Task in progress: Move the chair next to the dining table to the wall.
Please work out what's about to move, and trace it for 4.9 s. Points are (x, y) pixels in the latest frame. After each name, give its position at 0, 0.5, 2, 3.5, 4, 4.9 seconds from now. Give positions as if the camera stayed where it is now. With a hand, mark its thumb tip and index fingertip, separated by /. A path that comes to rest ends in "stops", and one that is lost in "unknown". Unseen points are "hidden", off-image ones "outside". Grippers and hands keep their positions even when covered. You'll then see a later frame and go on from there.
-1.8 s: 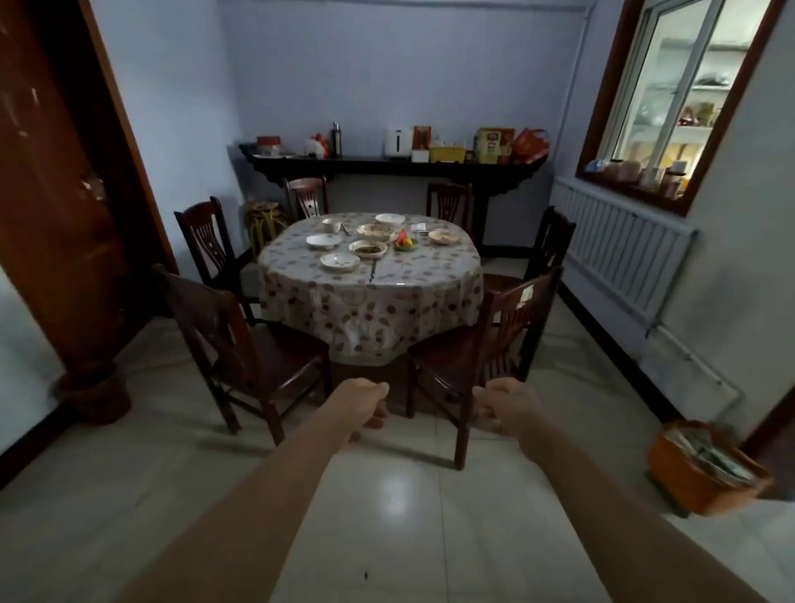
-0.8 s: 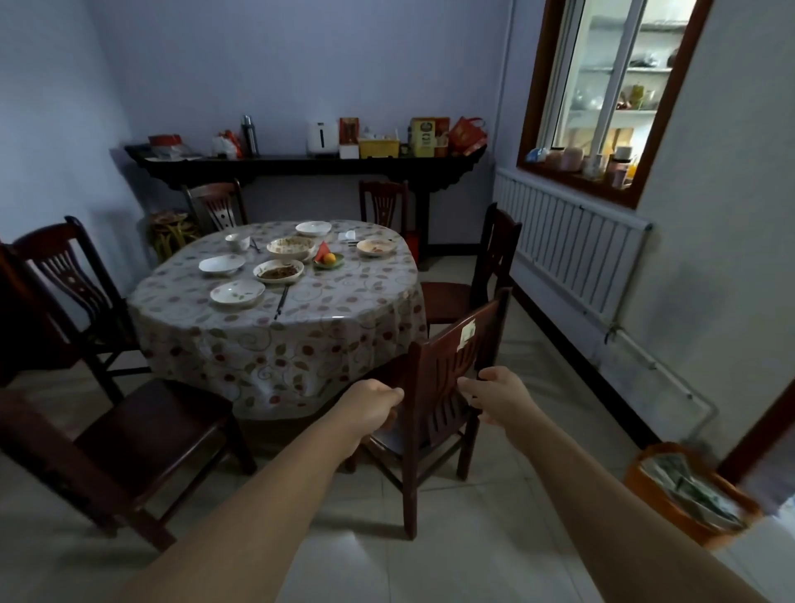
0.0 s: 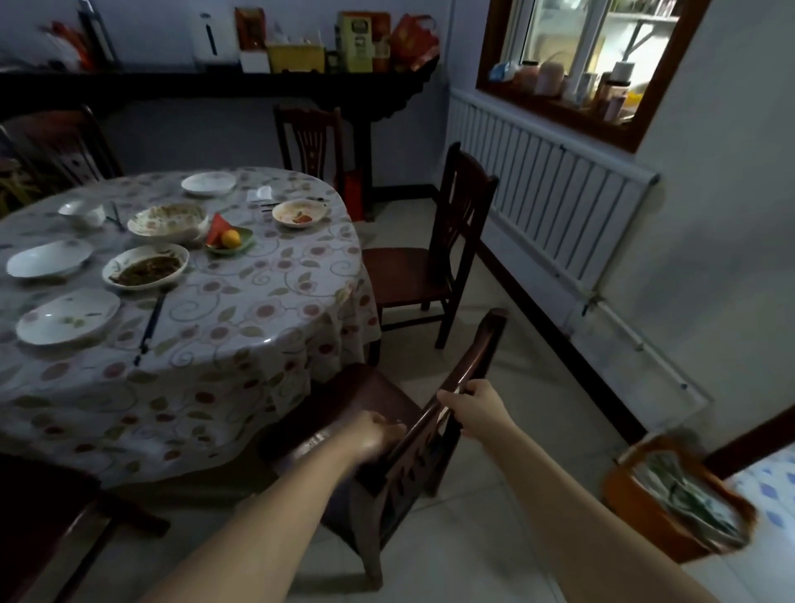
dark wooden chair with white sticker: (395, 460) (384, 430) (461, 396) (483, 391) (529, 350) (625, 331)
left hand: (403, 426)/(400, 447) (433, 456)/(420, 450) (589, 340)/(558, 345) (531, 289)/(542, 289) (570, 244)/(580, 245) (661, 227)/(670, 226)
right hand: (436, 393)/(451, 393) (422, 385)/(439, 395) (542, 305)/(535, 301) (562, 338)/(558, 334) (599, 289)/(606, 291) (703, 263)/(719, 264)

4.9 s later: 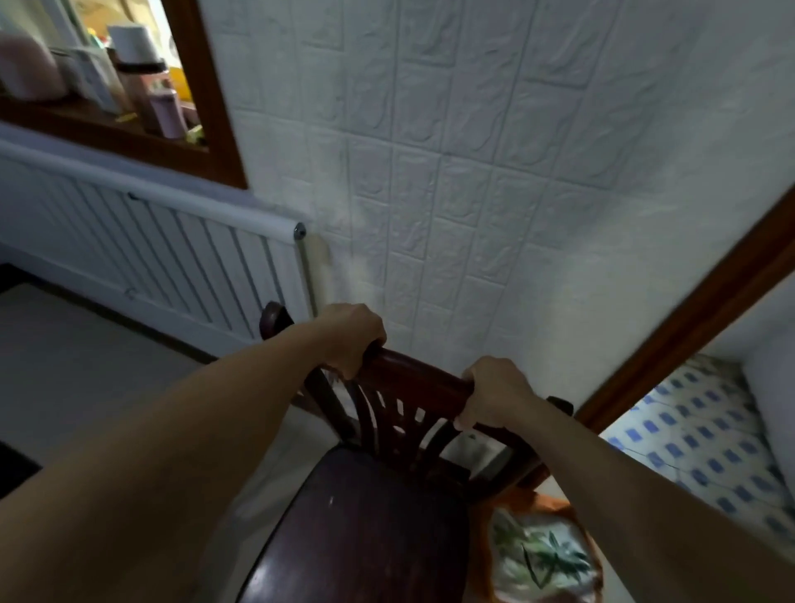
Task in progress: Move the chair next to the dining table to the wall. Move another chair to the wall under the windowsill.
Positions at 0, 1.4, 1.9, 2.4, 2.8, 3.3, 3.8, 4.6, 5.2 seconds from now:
dark wooden chair with white sticker: (395, 466) (418, 429) (409, 441) (409, 441) (409, 441) hidden hidden hidden hidden
dark wooden chair: outside outside outside outside outside outside (66, 500) (51, 462) (140, 372)
left hand: (354, 368)/(365, 354) (416, 307)/(424, 291) (351, 356)/(355, 303) (68, 382)/(66, 320) outside outside outside outside (10, 240)/(25, 239)
right hand: (451, 429)/(461, 392) (486, 328)/(494, 320) (422, 353)/(440, 313) (182, 383)/(216, 321) outside outside outside outside (63, 267)/(58, 265)

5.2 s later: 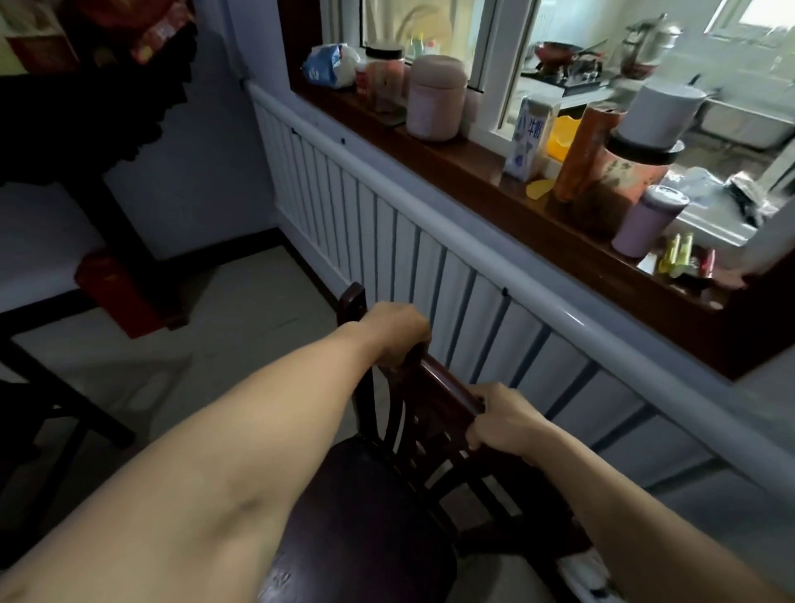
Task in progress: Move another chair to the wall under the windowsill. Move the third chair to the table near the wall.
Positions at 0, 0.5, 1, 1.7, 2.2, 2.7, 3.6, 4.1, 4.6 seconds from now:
dark wooden chair: (410, 479) (439, 452) (457, 442) (448, 438) (448, 438) (448, 438) hidden hidden hidden
dark wooden chair: (31, 404) (31, 404) (31, 404) (31, 404) (31, 404) (31, 404) (31, 404) (31, 404) outside
left hand: (402, 348)/(412, 348) (458, 321)/(465, 314) (475, 302)/(481, 298) (447, 337)/(457, 290) (183, 376)/(175, 322) outside outside outside outside
right hand: (473, 439)/(451, 414) (523, 385)/(503, 372) (534, 356)/(532, 341) (483, 352)/(504, 318) (236, 385)/(275, 334) outside outside outside outside

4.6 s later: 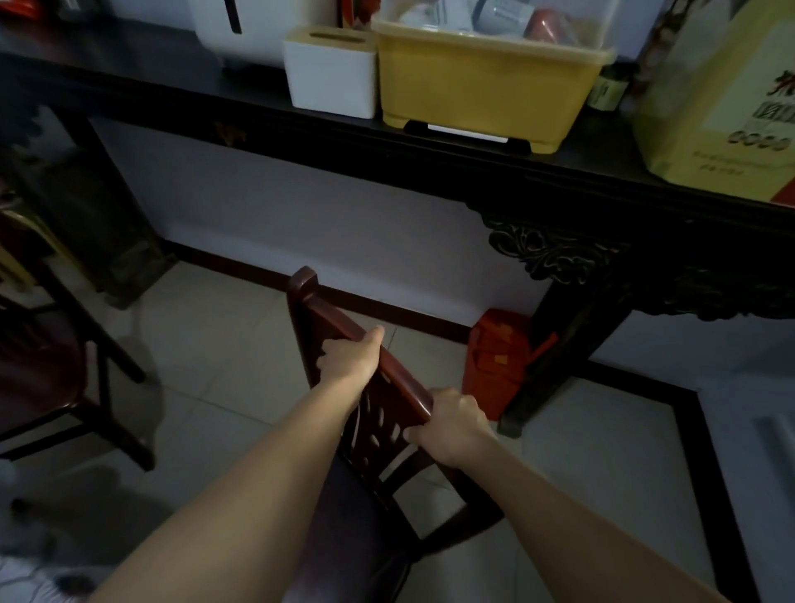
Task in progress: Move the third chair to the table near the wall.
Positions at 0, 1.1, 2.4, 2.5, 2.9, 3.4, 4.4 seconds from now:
dark wooden chair: (373, 479) (497, 481) outside outside outside outside outside
left hand: (382, 324)/(342, 347) (616, 369)/(562, 358) outside outside outside outside (785, 439)/(705, 412)
right hand: (407, 432)/(416, 409) (638, 530)/(635, 500) outside outside outside outside outside

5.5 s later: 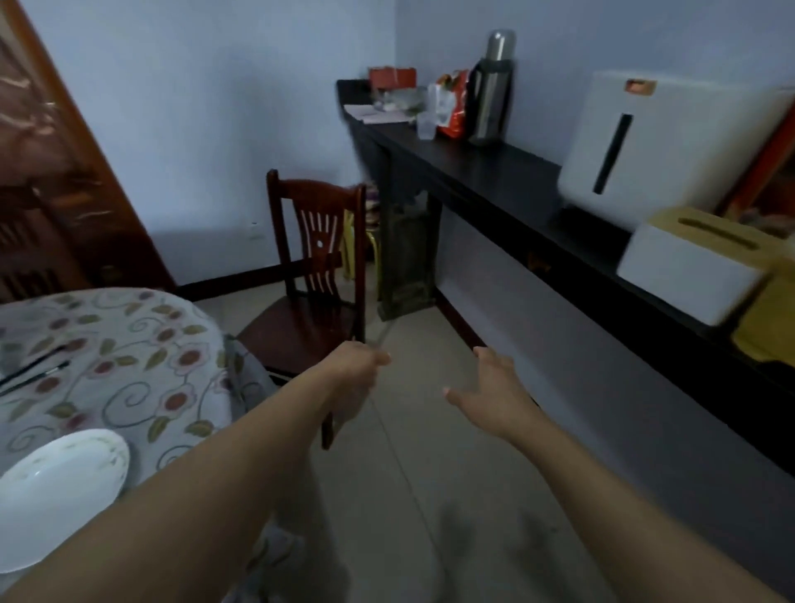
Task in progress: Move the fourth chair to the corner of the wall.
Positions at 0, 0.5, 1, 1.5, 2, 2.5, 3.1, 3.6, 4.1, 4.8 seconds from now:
reddish-brown wooden chair: (317, 298) (317, 298) (317, 298) (317, 298) (325, 293) (332, 293) (314, 278) (302, 239) (302, 222) (294, 204)
left hand: (385, 359)/(387, 364) (358, 269)/(357, 277) (331, 208)/(328, 220) (317, 182)/(313, 196) (308, 180)/(303, 195) (310, 183)/(303, 201) (284, 174)/(275, 192) (276, 147)/(271, 161) (278, 137)/(273, 155) (271, 127)/(271, 143)
right hand: (443, 385)/(479, 343) (391, 272)/(410, 244) (349, 209)/(361, 190) (332, 181)/(336, 169) (324, 192)/(323, 189) (328, 199)/(327, 190) (309, 186)/(305, 187) (300, 161)/(294, 161) (306, 147)/(300, 148) (293, 135)/(290, 138)

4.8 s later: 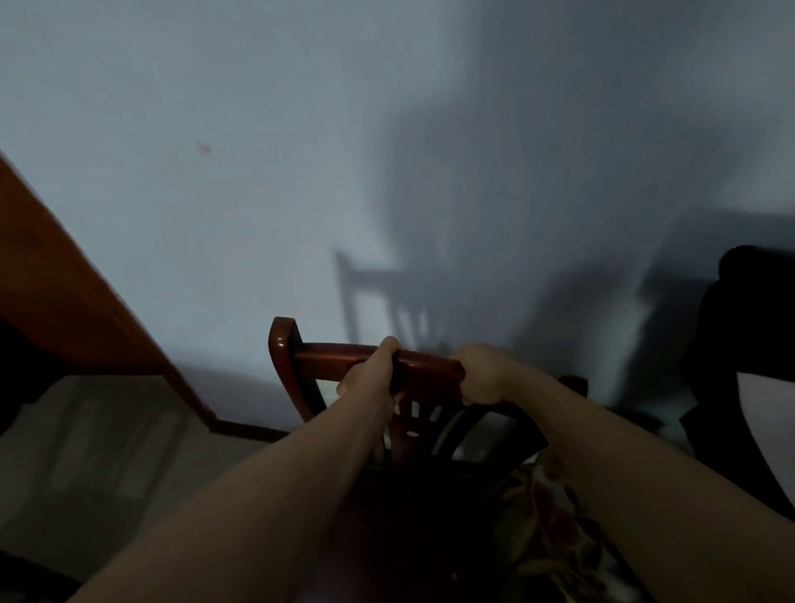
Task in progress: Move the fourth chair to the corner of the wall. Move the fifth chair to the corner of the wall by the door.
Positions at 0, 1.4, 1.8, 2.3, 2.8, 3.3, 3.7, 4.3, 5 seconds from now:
reddish-brown wooden chair: (410, 466) (428, 429) (422, 425) (425, 429) (405, 441) (405, 441) (405, 441) hidden hidden
left hand: (402, 341)/(393, 361) (448, 291)/(439, 310) (437, 293)/(434, 311) (432, 296)/(419, 324) (387, 310)/(371, 330) (238, 376)/(228, 394) outside outside outside
right hand: (463, 393)/(450, 383) (476, 337)/(481, 304) (463, 346)/(470, 296) (464, 350)/(476, 295) (442, 366)/(447, 311) (316, 402)/(316, 322) (34, 496)/(44, 395) outside outside

